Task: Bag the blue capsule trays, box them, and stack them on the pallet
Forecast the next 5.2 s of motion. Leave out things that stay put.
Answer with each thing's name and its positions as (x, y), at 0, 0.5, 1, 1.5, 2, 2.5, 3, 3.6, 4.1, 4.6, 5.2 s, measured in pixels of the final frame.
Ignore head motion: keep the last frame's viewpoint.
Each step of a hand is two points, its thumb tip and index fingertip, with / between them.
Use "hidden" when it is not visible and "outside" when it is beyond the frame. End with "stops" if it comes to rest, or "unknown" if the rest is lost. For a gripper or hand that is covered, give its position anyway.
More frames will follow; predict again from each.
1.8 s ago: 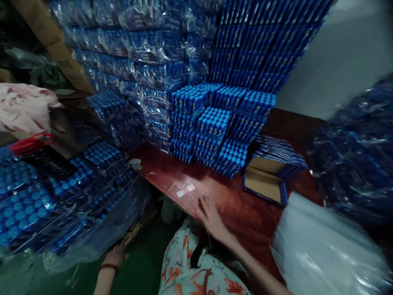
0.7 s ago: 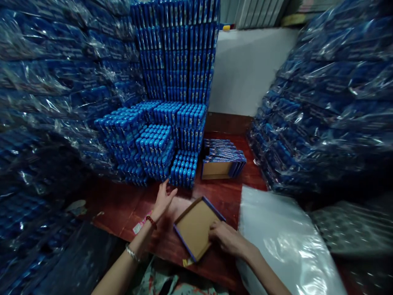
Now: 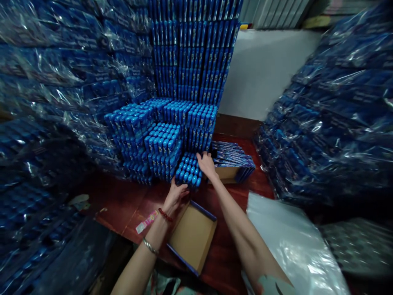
tray of blue capsules: (189, 170) (188, 181) (196, 229) (190, 240) (200, 237) (209, 237) (207, 242) stops
clear plastic bag: (292, 244) (292, 244) (292, 244) (292, 244) (292, 244) (291, 270) (288, 268) (289, 268) (281, 266) (242, 231) (205, 196)
left hand: (188, 184)/(177, 174) (184, 188)/(174, 185) (187, 237)/(181, 231) (193, 246)/(187, 214) (212, 238)/(208, 212) (221, 235)/(213, 207) (236, 252)/(242, 222) (229, 261)/(243, 224) (242, 214)/(240, 219) (217, 196)/(226, 194) (180, 199)/(185, 193)
right hand: (197, 154)/(201, 154) (194, 164)/(197, 163) (208, 209)/(207, 206) (196, 217)/(195, 206) (252, 250)/(254, 237) (269, 231)/(267, 237) (247, 243)/(249, 247) (247, 240)/(248, 247) (258, 221)/(254, 206) (235, 202)/(232, 198) (227, 210)/(226, 214)

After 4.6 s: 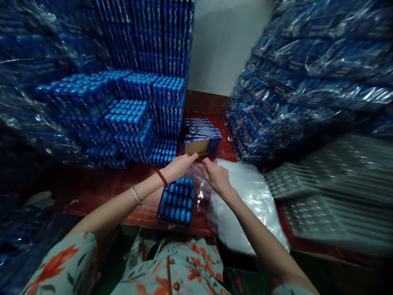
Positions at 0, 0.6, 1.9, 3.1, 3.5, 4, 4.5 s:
blue cardboard display box: (174, 216) (174, 216) (174, 216) (172, 229) (170, 209) (167, 186) (163, 182)
tray of blue capsules: (177, 200) (177, 200) (177, 200) (172, 209) (170, 191) (166, 164) (158, 159)
clear plastic bag: (206, 184) (176, 166) (176, 180) (173, 211) (172, 196) (170, 166) (165, 163)
left hand: (189, 165)/(196, 162) (156, 175)/(161, 169) (157, 189)/(156, 186) (147, 252)/(148, 246) (148, 220)/(152, 221) (163, 145)/(166, 149) (155, 136)/(167, 143)
right hand: (203, 167)/(202, 164) (198, 175)/(198, 179) (191, 191)/(194, 185) (191, 246)/(191, 241) (191, 213)/(192, 219) (196, 148)/(194, 151) (173, 147)/(165, 141)

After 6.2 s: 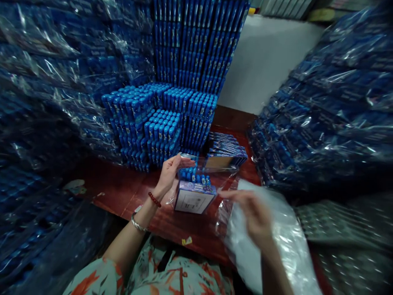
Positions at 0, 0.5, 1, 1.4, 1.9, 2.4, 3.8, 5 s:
blue cardboard display box: (195, 199) (194, 203) (200, 200) (198, 204) (197, 204) (193, 207) (151, 237) hidden
tray of blue capsules: (195, 178) (192, 180) (194, 182) (195, 183) (199, 184) (194, 186) (150, 228) hidden
clear plastic bag: (200, 180) (199, 188) (199, 191) (199, 194) (199, 195) (194, 198) (150, 228) hidden
left hand: (181, 154)/(190, 161) (186, 191)/(194, 196) (187, 211)/(189, 215) (179, 211)/(185, 213) (179, 202)/(177, 208) unknown
right hand: (245, 197)/(238, 198) (199, 198)/(192, 191) (215, 179)/(226, 169) (225, 187)/(234, 182) (216, 191)/(216, 186) (210, 192)/(207, 181) (164, 215)/(162, 202) unknown

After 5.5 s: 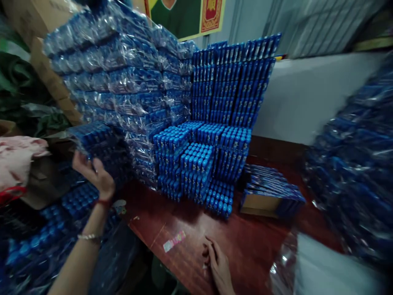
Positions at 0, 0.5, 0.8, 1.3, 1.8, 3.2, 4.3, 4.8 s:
blue cardboard display box: (261, 204) (261, 204) (258, 208) (236, 261) (223, 275) outside stops
tray of blue capsules: (197, 157) (197, 157) (197, 157) (197, 157) (197, 157) (220, 189) (235, 271) (242, 274)
left hand: (113, 165)/(98, 155) (222, 232)/(225, 227) (221, 240)/(222, 234) (195, 202)/(195, 197) (183, 204)/(183, 199) (228, 218)/(198, 190) outside/(224, 263) (259, 284)/(262, 253)
right hand: (208, 244)/(203, 238) (260, 200)/(259, 190) (264, 200)/(254, 196) (211, 248)/(212, 251) (200, 265)/(200, 268) (246, 177)/(242, 180) (249, 237)/(246, 239) outside

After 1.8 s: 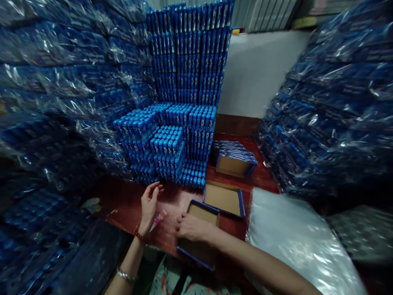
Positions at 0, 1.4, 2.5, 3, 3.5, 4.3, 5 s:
blue cardboard display box: (199, 234) (220, 255) stops
tray of blue capsules: (167, 138) (188, 166) (213, 226) (220, 225) (222, 232) stops
clear plastic bag: (295, 242) (295, 242) (295, 242) (295, 242) (309, 240) (298, 239) (248, 195)
left hand: (157, 187)/(157, 183) (198, 189)/(167, 171) (209, 262)/(199, 226) (224, 231)/(226, 209) (236, 243)/(236, 207) (251, 205)/(248, 206) (217, 182)/(215, 172)
right hand: (180, 233)/(180, 236) (210, 151)/(208, 154) (217, 200)/(215, 202) (268, 258)/(270, 253) (271, 218)/(269, 228) (266, 206)/(257, 203) (231, 176)/(236, 180)

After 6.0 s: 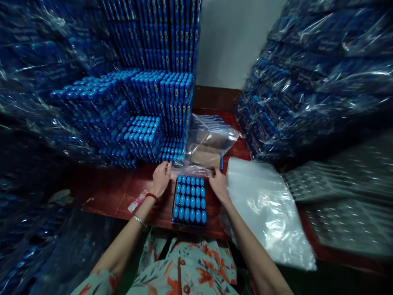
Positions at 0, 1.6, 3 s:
tray of blue capsules: (190, 199) (190, 199) (176, 187)
clear plastic bag: (206, 147) (196, 175) (188, 188)
left hand: (171, 164)/(172, 169) (176, 190)/(174, 191) (155, 186)/(158, 187)
right hand: (210, 170)/(210, 165) (208, 195)/(207, 194) (212, 184)/(209, 181)

